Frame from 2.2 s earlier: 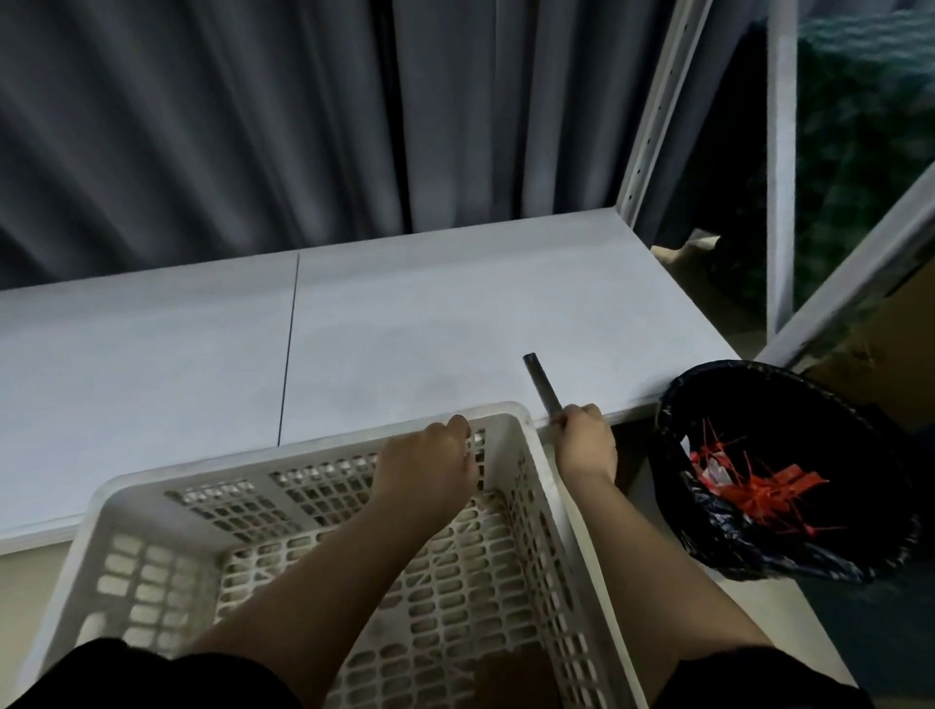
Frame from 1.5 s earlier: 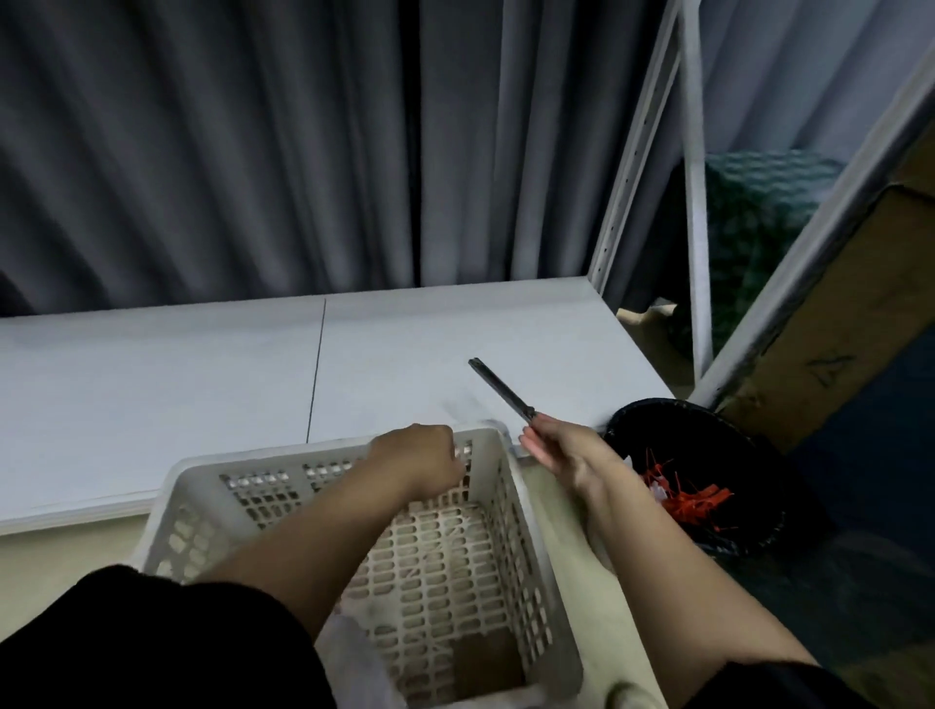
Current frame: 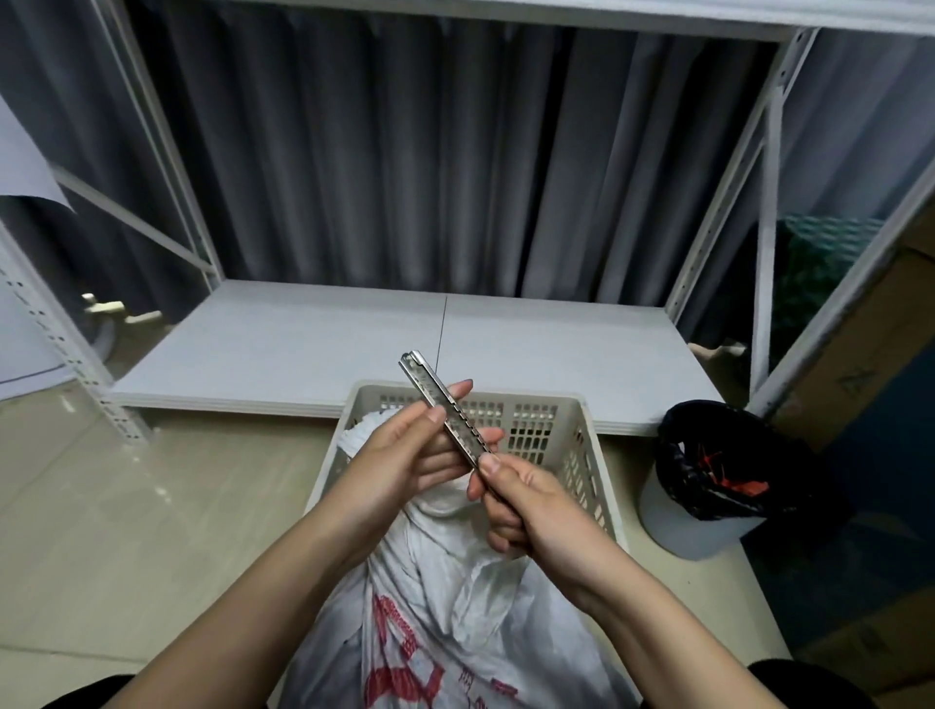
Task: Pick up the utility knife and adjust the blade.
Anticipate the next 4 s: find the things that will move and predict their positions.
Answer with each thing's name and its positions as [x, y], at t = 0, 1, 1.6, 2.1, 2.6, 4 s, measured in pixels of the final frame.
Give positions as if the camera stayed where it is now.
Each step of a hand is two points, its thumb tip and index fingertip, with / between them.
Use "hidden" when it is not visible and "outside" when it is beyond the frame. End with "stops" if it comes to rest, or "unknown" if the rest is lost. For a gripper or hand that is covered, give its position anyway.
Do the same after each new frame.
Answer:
metal utility knife: [454, 418] [470, 446] [479, 453] [502, 464] [515, 465] [499, 475]
left hand: [447, 406]/[481, 389] [463, 435]/[491, 425] [475, 451]/[503, 441] [499, 459]/[527, 460] [522, 469]/[537, 497] [487, 437]/[524, 442]
right hand: [481, 453]/[474, 490] [504, 466]/[479, 501] [504, 468]/[494, 511] [514, 464]/[473, 460] [530, 457]/[506, 521] [500, 467]/[476, 498]

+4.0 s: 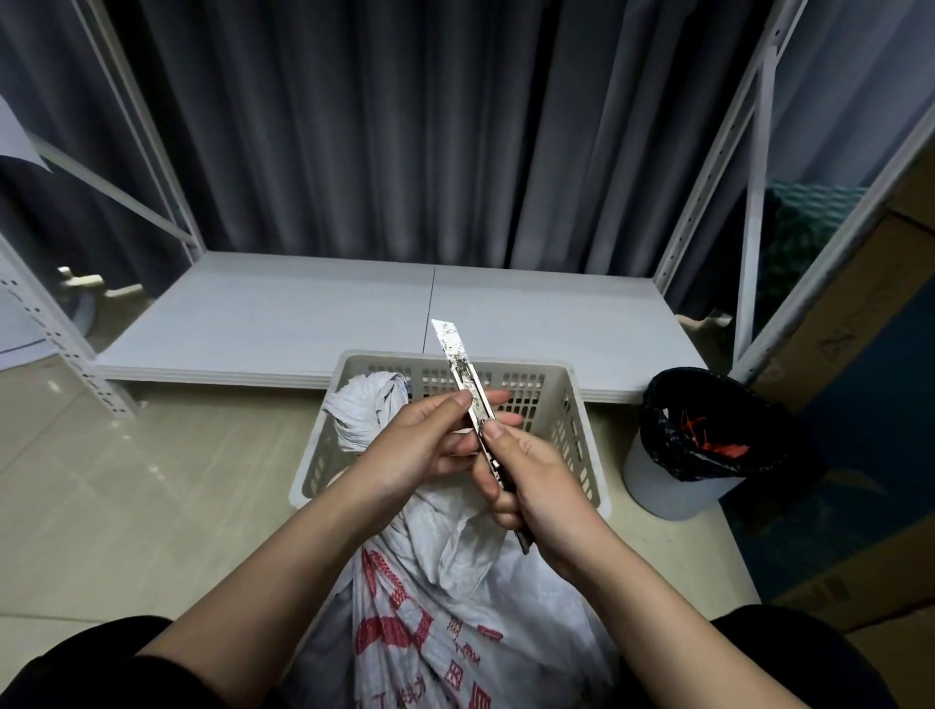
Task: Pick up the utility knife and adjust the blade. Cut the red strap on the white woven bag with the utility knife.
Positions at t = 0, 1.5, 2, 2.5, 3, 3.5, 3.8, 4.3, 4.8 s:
metal utility knife: [484, 428] [489, 414] [506, 437] [525, 435] [536, 432] [485, 479] [488, 480] [494, 559] [490, 563]
white woven bag with red print: [435, 588] [419, 583] [405, 588] [427, 585] [435, 585] [433, 593] stops
red plastic strap: hidden [391, 443] [446, 450] [478, 445] [459, 443] [459, 447] stops
left hand: [472, 392]/[508, 397] [391, 421]/[380, 422] [426, 419]/[418, 432] [460, 440]/[446, 432] [434, 424]/[435, 431] [433, 427]/[440, 441] [427, 420]/[439, 435] stops
right hand: [484, 421]/[461, 450] [478, 413]/[460, 441] [432, 480]/[465, 455] [458, 485]/[490, 454] [522, 449]/[500, 457] [473, 487]/[442, 485] [473, 491]/[445, 492] [491, 535]/[473, 568] [488, 543]/[468, 578]

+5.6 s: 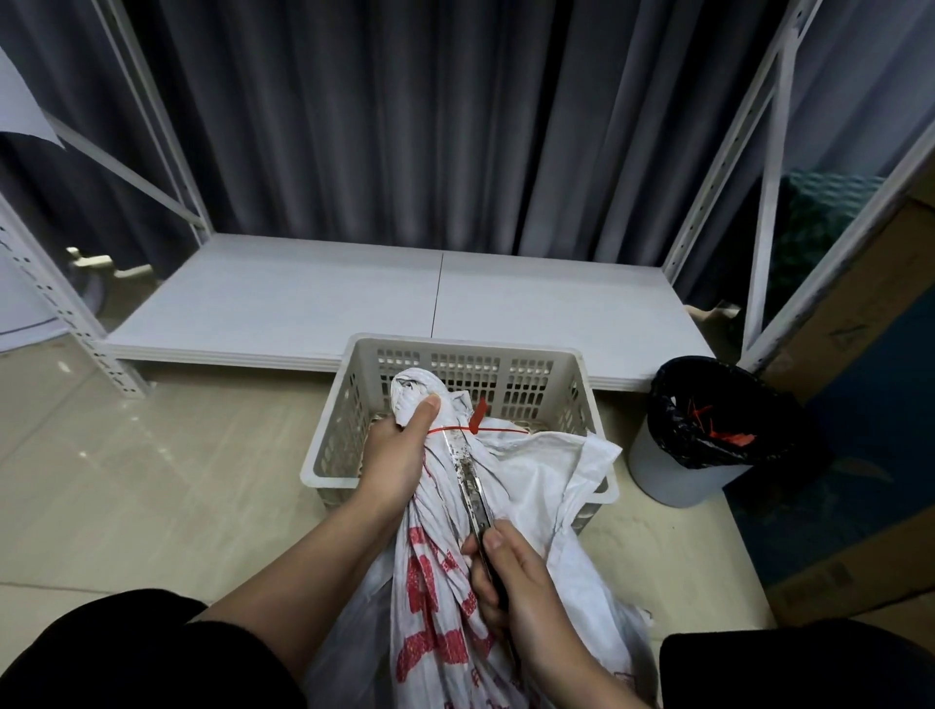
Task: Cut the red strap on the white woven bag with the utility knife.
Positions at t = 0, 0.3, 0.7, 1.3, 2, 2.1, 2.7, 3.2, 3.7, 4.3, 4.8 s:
metal utility knife: [485, 538] [484, 532] [479, 510] [478, 529] [488, 540] [488, 542] [486, 541] [474, 519] [484, 512] [483, 535] [486, 550]
left hand: [434, 394]/[439, 429] [429, 388]/[421, 443] [425, 388]/[432, 435] [421, 384]/[429, 448] [434, 390]/[430, 453] [430, 391]/[426, 453] [423, 386]/[432, 443] [434, 386]/[443, 426] [436, 398]/[432, 449] stops
right hand: [485, 526]/[463, 554] [483, 518]/[463, 548] [480, 476]/[473, 537] [465, 490]/[477, 538] [474, 502]/[487, 550] [475, 506]/[488, 554] [475, 502]/[485, 553] [475, 503]/[470, 567] [479, 487]/[484, 541] [472, 498]/[480, 547] [470, 510]/[486, 564]

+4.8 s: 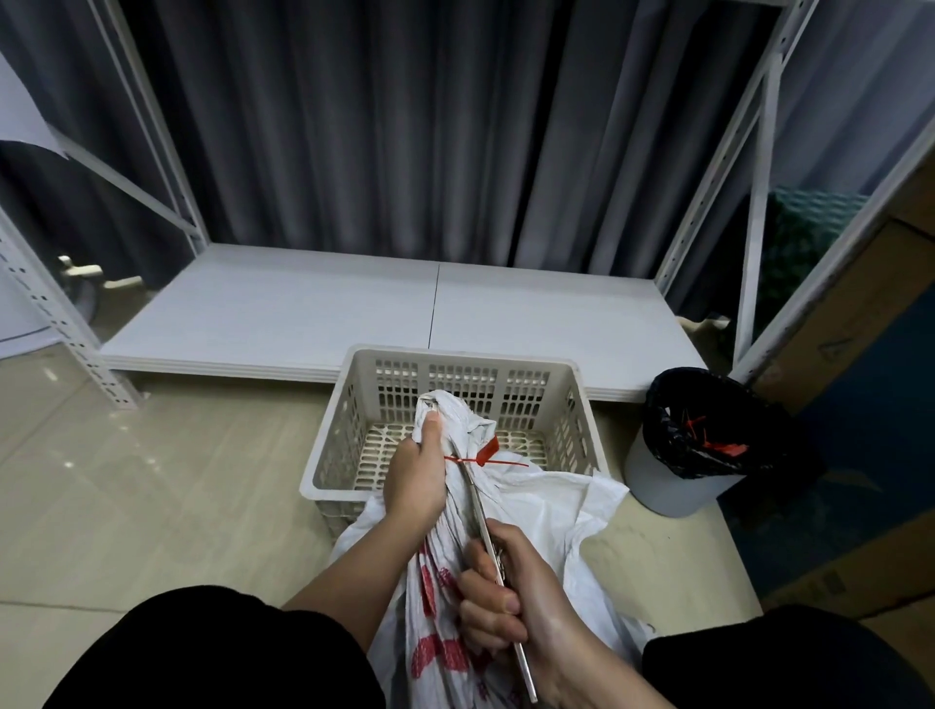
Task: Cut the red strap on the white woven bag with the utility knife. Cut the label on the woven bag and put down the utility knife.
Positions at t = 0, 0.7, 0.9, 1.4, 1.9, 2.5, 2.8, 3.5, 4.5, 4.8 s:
metal utility knife: [494, 563] [543, 408] [536, 413] [561, 402] [713, 419] [726, 409] [656, 406] [612, 512] [577, 387] [552, 410]
white woven bag with red print: [460, 582] [470, 568] [471, 558] [478, 549] [505, 545] [526, 531] [513, 551] [473, 567] [491, 543] [495, 543]
red plastic strap: [484, 455] [492, 446] [492, 452] [529, 413] [673, 419] [706, 419] [729, 423] hidden hidden hidden
left hand: [428, 412]/[432, 465] [424, 402]/[462, 429] [427, 403]/[463, 430] [462, 401]/[462, 414] [502, 415]/[466, 389] [511, 413]/[479, 383] [491, 401]/[469, 373] [414, 413]/[372, 394] [510, 353]/[517, 277] [499, 365]/[486, 337]
right hand: [477, 522]/[494, 576] [503, 431]/[525, 446] [499, 440]/[516, 437] [536, 413]/[538, 420] [682, 432]/[677, 435] [705, 413]/[704, 421] [651, 390]/[638, 403] [574, 471]/[572, 495] [561, 404]/[592, 388] [535, 430]/[569, 409]

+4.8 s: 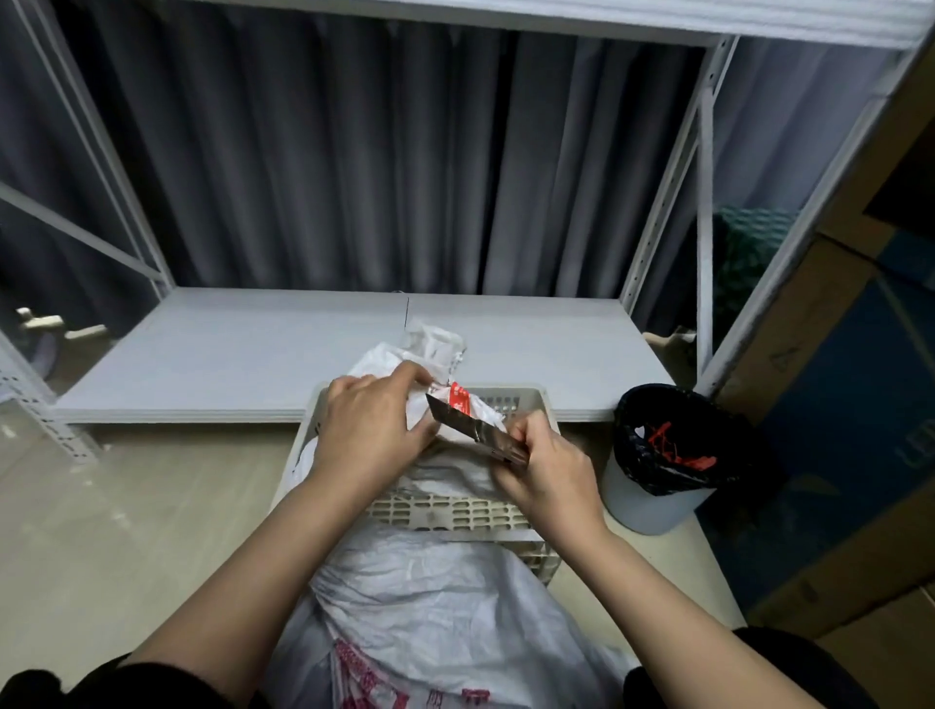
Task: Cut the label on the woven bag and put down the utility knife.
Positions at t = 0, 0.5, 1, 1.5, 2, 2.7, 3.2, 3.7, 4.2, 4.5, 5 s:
metal utility knife: [500, 441] [510, 435] [509, 436] [546, 458] [547, 462] [520, 473] [513, 475] [505, 483] [530, 475] [565, 471] [593, 516]
left hand: [442, 401]/[430, 373] [449, 455]/[430, 454] [452, 435]/[443, 464] [441, 434]/[441, 462] [440, 428]/[439, 461] [440, 430]/[434, 456] [440, 431]/[438, 461] [446, 437]/[437, 472] [428, 420]/[440, 446] [450, 451]/[451, 441] [480, 494]/[500, 436]
right hand: [486, 462]/[515, 440] [483, 467]/[504, 459] [480, 461]/[501, 455] [544, 432]/[545, 457] [548, 480]/[534, 459] [518, 475]/[499, 444] [524, 498]/[521, 479] [537, 517]/[525, 494] [544, 475]/[542, 461] [560, 484]/[564, 491] [583, 501]/[584, 512]

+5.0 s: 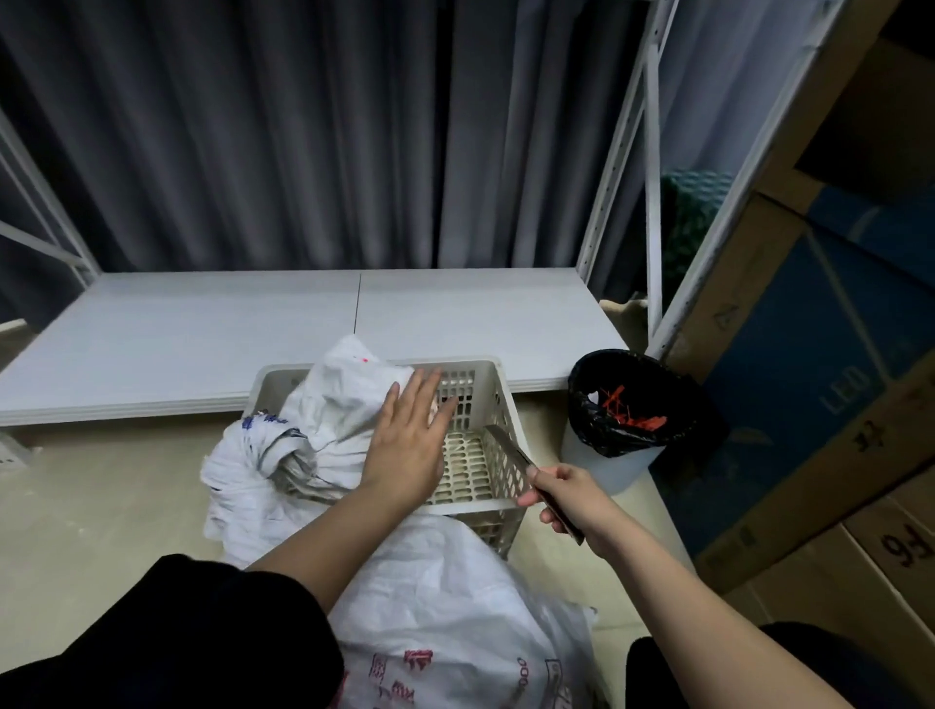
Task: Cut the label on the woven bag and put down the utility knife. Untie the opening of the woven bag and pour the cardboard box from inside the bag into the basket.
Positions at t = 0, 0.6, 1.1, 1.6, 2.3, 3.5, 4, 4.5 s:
metal utility knife: [535, 482] [592, 536] [577, 555] [578, 548] [529, 553] stops
white woven bag with red print: [402, 563] [360, 542] [360, 542] [360, 542] [360, 542] [366, 529] [371, 503] [392, 517]
left hand: [424, 470]/[443, 410] [587, 541]/[578, 528] [572, 555]/[561, 543] [564, 554]/[553, 538] [418, 452]/[431, 452] [340, 426]/[333, 440] [381, 438]/[354, 339] [355, 451]/[368, 446]
right hand: [528, 468]/[530, 479] [588, 558]/[582, 550] [572, 583]/[572, 577] [583, 574]/[596, 578] [445, 471]/[434, 464] [401, 478]/[365, 507] [369, 423]/[386, 397] [465, 416]/[421, 414]

